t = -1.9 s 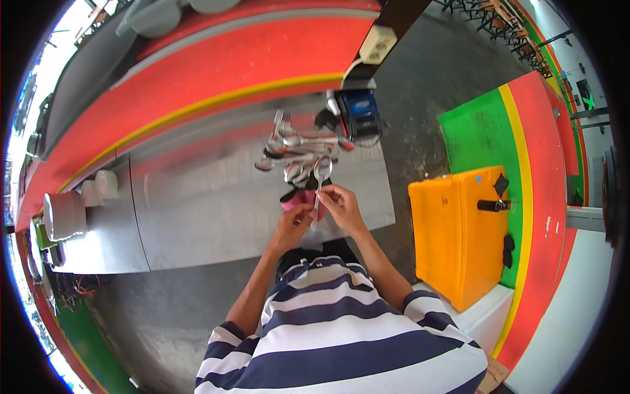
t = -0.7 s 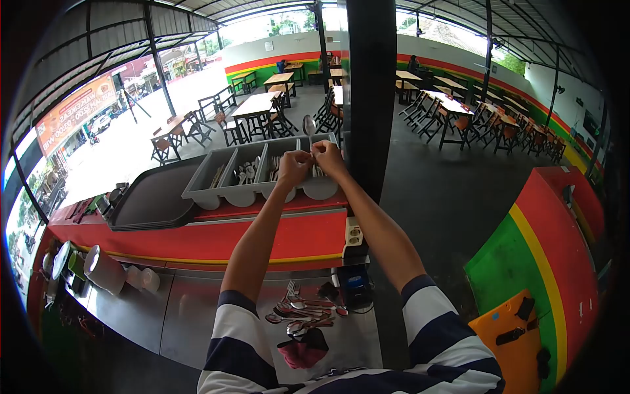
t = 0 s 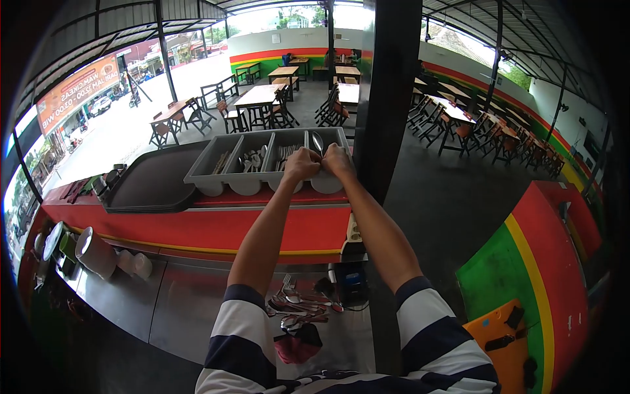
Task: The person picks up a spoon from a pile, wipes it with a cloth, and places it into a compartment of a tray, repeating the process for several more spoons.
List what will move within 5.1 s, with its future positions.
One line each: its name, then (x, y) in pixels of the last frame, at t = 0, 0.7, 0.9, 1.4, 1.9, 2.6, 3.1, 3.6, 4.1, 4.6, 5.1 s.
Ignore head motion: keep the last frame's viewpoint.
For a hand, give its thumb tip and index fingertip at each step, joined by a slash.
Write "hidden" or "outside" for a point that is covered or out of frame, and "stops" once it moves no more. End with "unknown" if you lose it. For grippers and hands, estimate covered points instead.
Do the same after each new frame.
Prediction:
metal spoon: hidden hidden hidden (274, 312) (278, 318) (262, 328) (235, 361) (252, 358) (246, 353) (257, 357) (252, 359)
pink and dark gray cloth: (297, 344) (297, 344) (297, 344) (293, 348) (295, 357) (294, 356) (290, 357) (270, 374) (270, 378) (278, 372) (273, 383)
left hand: (317, 166)/(319, 160) (293, 223)/(294, 221) (279, 325)/(280, 323) (261, 325)/(256, 322) (266, 317)/(262, 321) (250, 329)/(247, 330) (233, 340)/(231, 341) (257, 345)/(253, 347) (247, 335)/(245, 338) (263, 347)/(260, 348) (254, 340)/(253, 342)
right hand: (325, 161)/(329, 157) (310, 200)/(310, 197) (285, 322)/(290, 313) (274, 364)/(281, 352) (276, 370)/(283, 359) (279, 369)/(285, 360) (280, 362)/(284, 354) (256, 371)/(259, 372) (255, 374)/(257, 374) (262, 367)/(264, 367) (259, 379)/(261, 378)

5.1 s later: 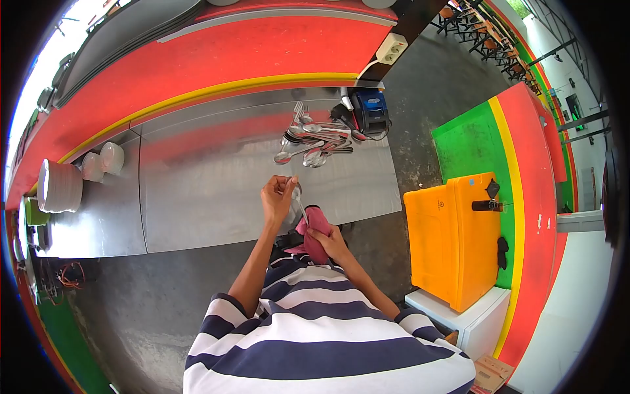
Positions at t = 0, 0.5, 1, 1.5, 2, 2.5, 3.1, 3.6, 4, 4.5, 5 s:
metal spoon: (299, 204) (305, 191) (330, 194) (365, 241) (390, 254) (380, 286) (347, 305) (358, 288) (374, 267) (388, 242) (393, 244)
pink and dark gray cloth: (313, 235) (323, 233) (355, 216) (370, 221) (396, 219) (380, 263) (359, 259) (355, 278) (382, 244) (406, 202) (392, 222)
left hand: (296, 178)/(291, 183) (313, 203)/(311, 207) (325, 204)/(323, 209) (365, 242)/(360, 246) (387, 264)/(384, 269) (372, 282)/(379, 291) (337, 316)/(337, 322) (343, 299)/(349, 310) (366, 270)/(371, 282) (380, 253)/(384, 267) (387, 248)/(383, 265)
right hand: (310, 230)/(308, 230) (319, 228)/(317, 228) (364, 217)/(357, 211) (366, 219)/(365, 215) (396, 215)/(393, 213) (385, 256)/(377, 253) (364, 248)/(355, 248) (372, 277)/(355, 268) (377, 252)/(373, 242) (405, 202)/(400, 199) (387, 227)/(386, 222)

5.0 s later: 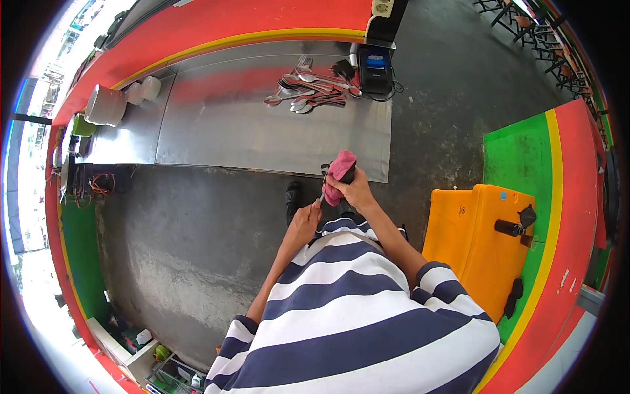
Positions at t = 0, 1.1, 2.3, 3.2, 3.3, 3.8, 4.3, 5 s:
metal spoon: (322, 196) (321, 188) (335, 182) (326, 170) (321, 169) (290, 144) (267, 115) (270, 61)
pink and dark gray cloth: (339, 175) (338, 162) (353, 157) (351, 155) (358, 151) (328, 142) (321, 140) (321, 140)
left hand: (318, 200)/(314, 221) (318, 190)/(318, 209) (325, 199)/(333, 205) (317, 198)/(322, 208) (312, 199)/(318, 209) (285, 175)/(294, 185) (253, 144)/(260, 153) (268, 57)/(271, 59)
right hand: (328, 178)/(332, 174) (325, 162)/(332, 157) (345, 155)/(350, 147) (343, 148)/(347, 146) (351, 144)/(356, 140) (323, 145)/(331, 133) (260, 133)/(260, 135) (268, 80)/(270, 79)

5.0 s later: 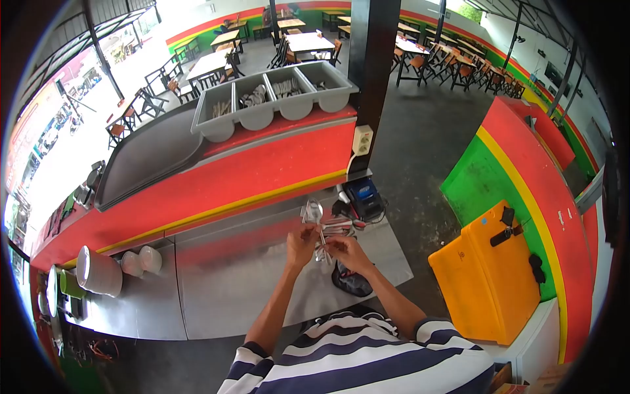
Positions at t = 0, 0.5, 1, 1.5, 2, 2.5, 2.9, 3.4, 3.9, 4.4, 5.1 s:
metal spoon: (320, 231) (332, 101) (316, 67) (316, 83) hidden hidden hidden hidden hidden hidden hidden
metal spoon: hidden hidden hidden hidden hidden hidden (306, 252) (303, 256) (298, 266) (297, 291) hidden
pink and dark gray cloth: (351, 279) (351, 279) (351, 279) (351, 279) (351, 279) (351, 279) (349, 275) (348, 277) (342, 282) (344, 288) (303, 314)
left hand: (319, 229)/(318, 229) (333, 97)/(330, 100) (314, 65)/(310, 67) (315, 82)/(310, 83) (317, 79)/(312, 81) (331, 128)/(323, 113) (301, 259)/(286, 260) (288, 263)/(286, 269) (282, 273)/(280, 274) (278, 293)/(279, 291) (281, 298)/(283, 297)
right hand: (326, 248)/(324, 246) (341, 125)/(338, 124) (326, 81)/(326, 79) (323, 88)/(325, 84) (325, 80)/(326, 80) (338, 106)/(341, 91) (349, 282)/(340, 266) (343, 270)/(346, 261) (332, 287)/(341, 269) (338, 288)/(346, 282) (293, 314)/(294, 313)

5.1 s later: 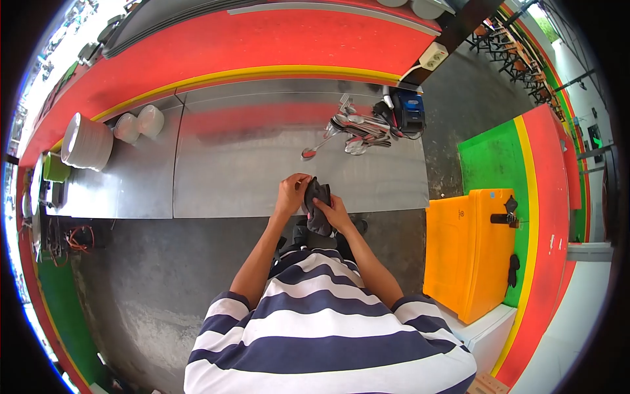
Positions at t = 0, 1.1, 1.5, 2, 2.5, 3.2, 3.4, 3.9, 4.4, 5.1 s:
metal spoon: hidden (314, 181) (286, 171) (324, 212) (330, 227) (353, 217) (360, 214) (377, 206) (388, 198) (409, 194)
pink and dark gray cloth: (317, 206) (326, 218) (340, 228) (339, 205) (361, 208) (359, 210) (363, 203) (389, 186) (400, 180) (419, 167)
left hand: (308, 178)/(309, 177) (321, 190)/(320, 195) (288, 173)/(293, 180) (324, 220)/(320, 221) (323, 232)/(320, 240) (347, 218)/(344, 238) (350, 215)/(349, 225) (365, 215)/(361, 225) (389, 195)/(389, 212) (407, 206)/(405, 219)
right hand: (314, 200)/(314, 201) (325, 209)/(323, 211) (338, 220)/(334, 223) (329, 204)/(331, 205) (364, 198)/(364, 201) (363, 207)/(356, 205) (368, 194)/(362, 193) (396, 172)/(389, 175) (414, 174)/(398, 166) (422, 163)/(420, 163)

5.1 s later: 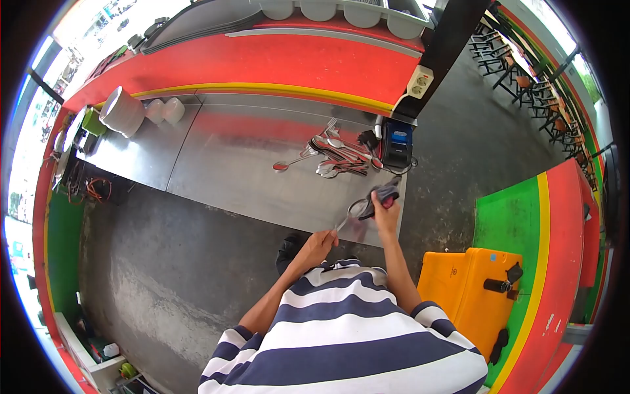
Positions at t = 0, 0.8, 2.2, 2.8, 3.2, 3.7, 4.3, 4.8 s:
metal spoon: (345, 221) (368, 242) (371, 205) (371, 120) (378, 47) outside (399, 4) hidden
pink and dark gray cloth: (379, 199) (380, 215) (360, 198) stops
left hand: (334, 231)/(333, 245) (364, 247)/(361, 262) (368, 230)/(365, 230) (366, 147)/(361, 149) (372, 69)/(370, 69) outside (399, 9)/(393, 7) (396, 0)/(394, 0)
right hand: (375, 192)/(375, 193) (387, 203)/(382, 206) (370, 213)/(366, 214) (369, 134)/(366, 135) (379, 55)/(375, 59) outside (396, 11)/(398, 13) outside

